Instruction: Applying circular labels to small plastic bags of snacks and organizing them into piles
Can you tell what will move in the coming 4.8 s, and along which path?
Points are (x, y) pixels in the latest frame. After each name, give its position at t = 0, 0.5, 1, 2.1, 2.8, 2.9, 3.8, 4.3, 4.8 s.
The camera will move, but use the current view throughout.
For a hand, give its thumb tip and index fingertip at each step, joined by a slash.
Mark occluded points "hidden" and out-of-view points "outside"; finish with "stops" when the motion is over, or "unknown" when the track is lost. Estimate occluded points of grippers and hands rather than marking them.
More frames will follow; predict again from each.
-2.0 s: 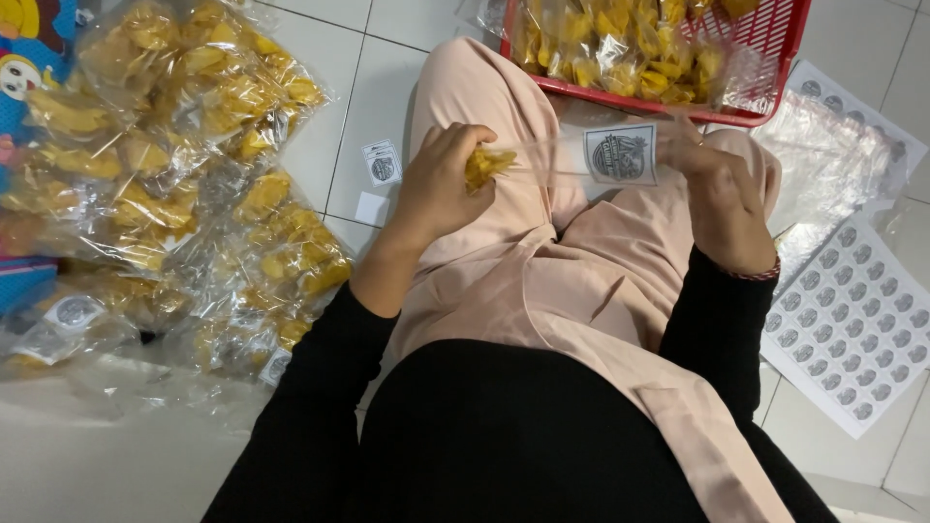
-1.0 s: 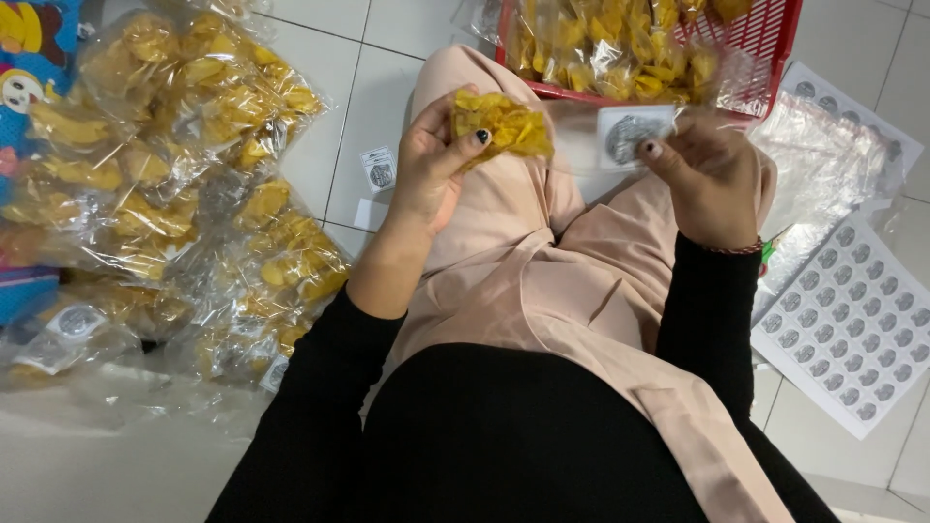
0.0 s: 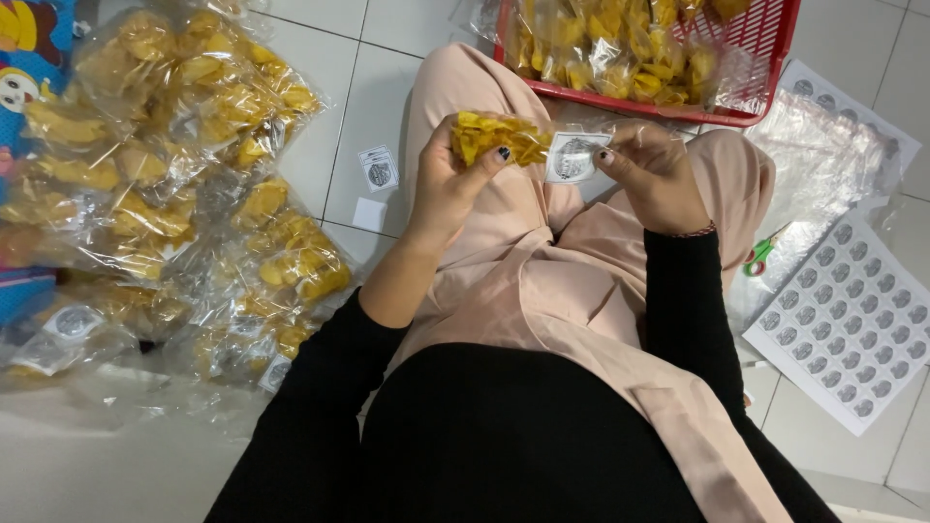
small clear bag of yellow chips with label: (541, 148) (549, 150) (549, 153) (522, 151) (514, 157) (512, 182) (790, 50) outside (670, 12)
left hand: (510, 152)/(492, 120) (527, 158)/(512, 121) (532, 161)/(517, 120) (482, 152)/(463, 95) (498, 153)/(494, 171) (500, 153)/(492, 171) (556, 141)/(564, 121) (561, 111)/(570, 85) (573, 82)/(576, 63)
right hand: (594, 159)/(604, 150) (589, 151)/(601, 139) (585, 162)/(605, 147) (569, 170)/(568, 170) (544, 179)/(579, 121) (532, 189)/(546, 136) (854, 32)/(851, 26) outside (684, 15)/(690, 14)

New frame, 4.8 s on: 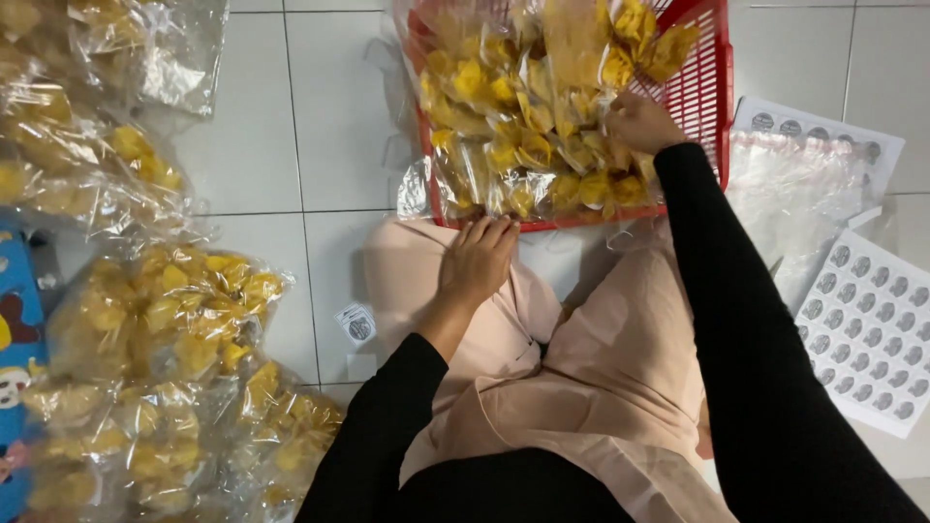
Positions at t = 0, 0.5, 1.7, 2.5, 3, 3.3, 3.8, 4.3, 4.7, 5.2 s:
small clear bag of yellow chips: (668, 51) (676, 55) (541, 281) (516, 289) (502, 308) (505, 306) (525, 292) (523, 300) stops
left hand: (514, 243)/(513, 221) (517, 245)/(517, 225) (533, 327)/(515, 276) (481, 329)/(457, 296) (496, 338)/(457, 308) (425, 342)/(391, 301) (370, 330)/(356, 318) (370, 332)/(359, 321) (370, 322)/(363, 311) (379, 325)/(363, 308)
right hand: (609, 119)/(617, 108) (684, 63)/(699, 38) (591, 309)/(586, 282) (608, 336)/(607, 338) (519, 397)/(524, 363) (516, 368)/(513, 368) (531, 348)/(536, 351) (534, 355)/(534, 358) (534, 362)/(535, 365) (535, 371)/(538, 372)

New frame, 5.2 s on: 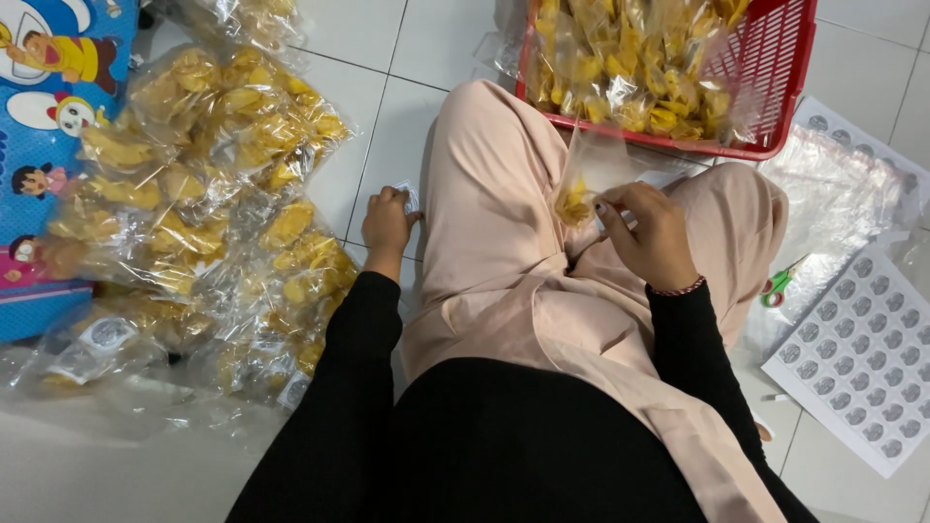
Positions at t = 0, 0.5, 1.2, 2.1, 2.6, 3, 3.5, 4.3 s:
small clear bag of yellow chips: (584, 186) (581, 191) (550, 218) (581, 145) (580, 147) (574, 149) (570, 166) (564, 181)
white paper label with round logo: (405, 198) (385, 184) (551, 201) (603, 132) (638, 120) (706, 130) (682, 169) (601, 212)
left hand: (416, 218)/(406, 198) (392, 182)/(389, 178) (563, 208)/(569, 180) (585, 225)/(535, 140) (549, 193)/(536, 131) (514, 182)/(504, 123) (511, 187)/(507, 128) (512, 189)/(516, 134)
right hand: (598, 204)/(601, 204) (595, 206)/(600, 210) (556, 226)/(557, 227) (603, 151)/(607, 152) (616, 165)/(639, 143) (720, 154)/(705, 149) (716, 165)/(744, 149) (668, 259)/(648, 185)

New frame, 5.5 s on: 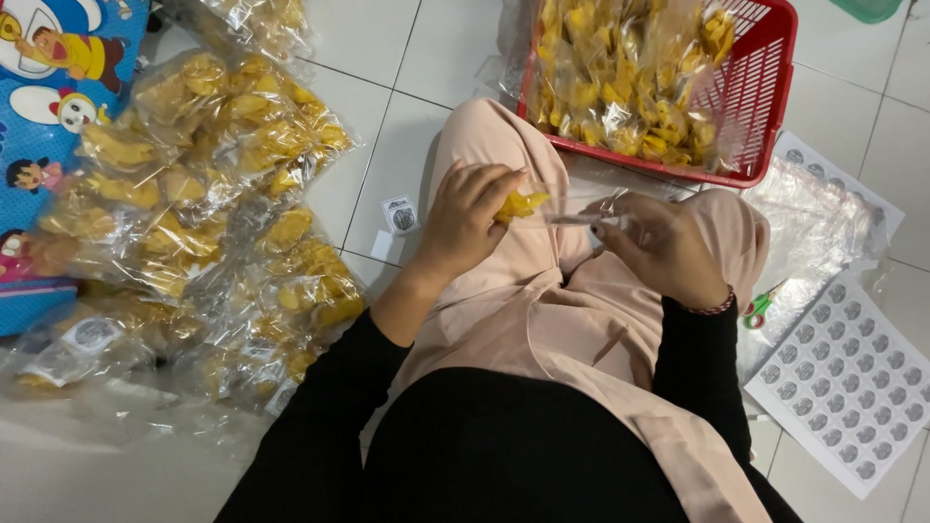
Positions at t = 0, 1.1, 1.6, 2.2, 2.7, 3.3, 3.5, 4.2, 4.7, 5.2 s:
small clear bag of yellow chips: (559, 208) (558, 184) (556, 182) (556, 193) (556, 185) (560, 194) (557, 196) stops
white paper label with round logo: (581, 219) (576, 189) (563, 183) (564, 199) (565, 187) (572, 198) (566, 201) (561, 211) stops
left hand: (503, 215)/(526, 169) (516, 200)/(499, 141) (520, 200)/(502, 142) (529, 208)/(510, 147) (530, 207)/(514, 155) (536, 201)/(519, 161) (537, 202)/(522, 160) (541, 223)/(540, 177) (535, 212)/(535, 164) (540, 220)/(542, 169)
right hand: (596, 235)/(600, 215) (606, 208)/(618, 189) (609, 203)/(612, 181) (589, 208)/(596, 188) (595, 200)/(601, 182) (589, 198)/(597, 189) (592, 205)/(599, 200) (592, 211)/(589, 201) (593, 214)/(595, 207) (600, 207)/(594, 198)

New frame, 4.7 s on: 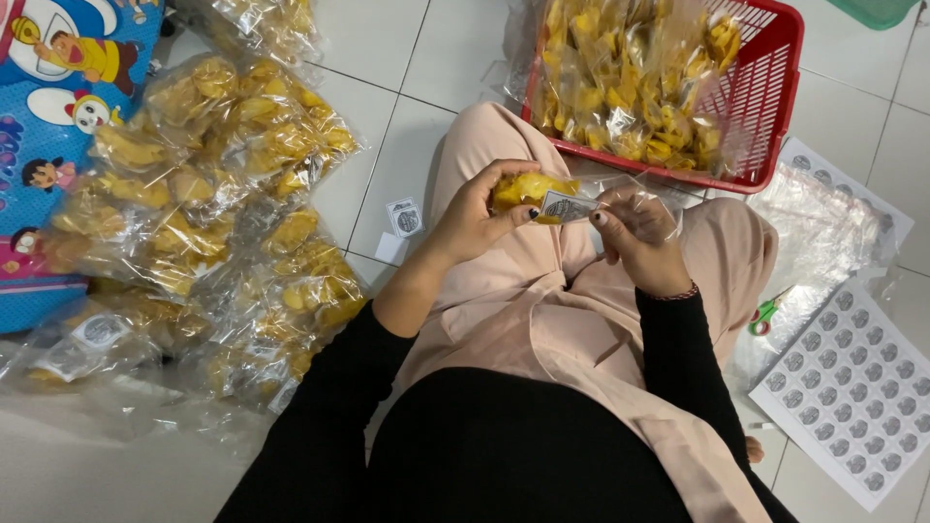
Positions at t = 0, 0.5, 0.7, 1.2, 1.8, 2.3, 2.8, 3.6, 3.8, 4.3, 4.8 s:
small clear bag of yellow chips: (557, 199) (558, 201) (563, 196) (566, 201) (563, 205) (579, 205) (597, 223) (648, 229) (680, 209) (755, 123) (683, 155)
white paper label with round logo: (567, 208) (568, 211) (570, 206) (564, 210) (559, 216) (556, 209) (595, 224) (644, 231) (676, 210) (756, 121) hidden
left hand: (537, 211)/(536, 165) (542, 219)/(543, 169) (542, 224)/(543, 164) (546, 233)/(548, 168) (540, 232)/(542, 177) (533, 226)/(540, 178) (568, 237)/(583, 191) (561, 211)/(575, 192) (549, 218)/(571, 192) (559, 214)/(569, 186) (567, 203)/(577, 187)
right hand: (595, 213)/(597, 207) (601, 206)/(595, 197) (600, 206)/(598, 188) (597, 209)/(607, 190) (604, 210)/(611, 195) (732, 226)/(745, 226) (703, 284)/(682, 223) (669, 240)/(664, 217) (696, 222)/(692, 205) (782, 135)/(791, 118) (655, 164)/(666, 157)

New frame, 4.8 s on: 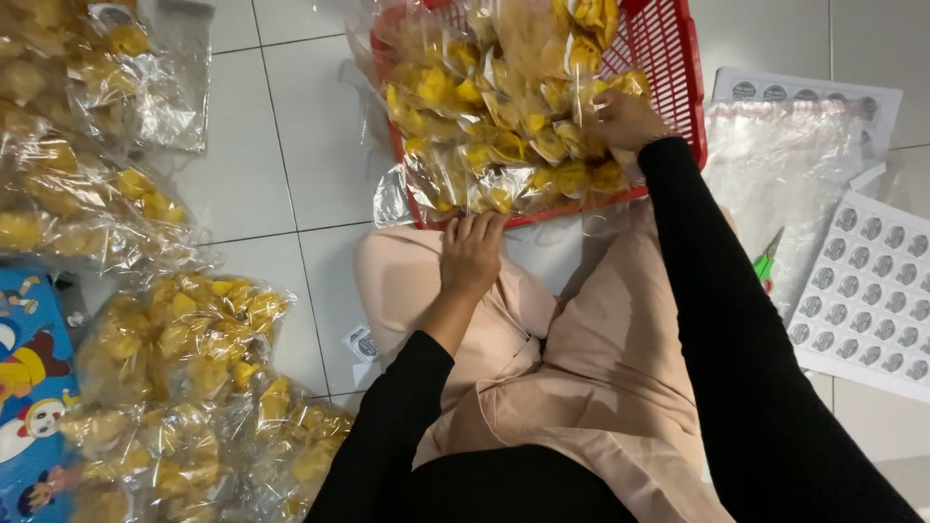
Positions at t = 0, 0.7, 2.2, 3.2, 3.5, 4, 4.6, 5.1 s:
small clear bag of yellow chips: hidden hidden hidden outside outside outside (457, 255) (479, 278)
left hand: (500, 231)/(503, 210) (499, 234)/(505, 212) (499, 235)/(506, 209) (470, 204)/(469, 189) (457, 189)/(452, 165) (483, 226)/(488, 206) (491, 303)/(437, 246) (486, 297)/(450, 251)
right hand: (584, 127)/(596, 105) (625, 98)/(616, 78) (639, 96)/(649, 94) outside outside outside (493, 281)/(475, 262) (547, 301)/(573, 212)

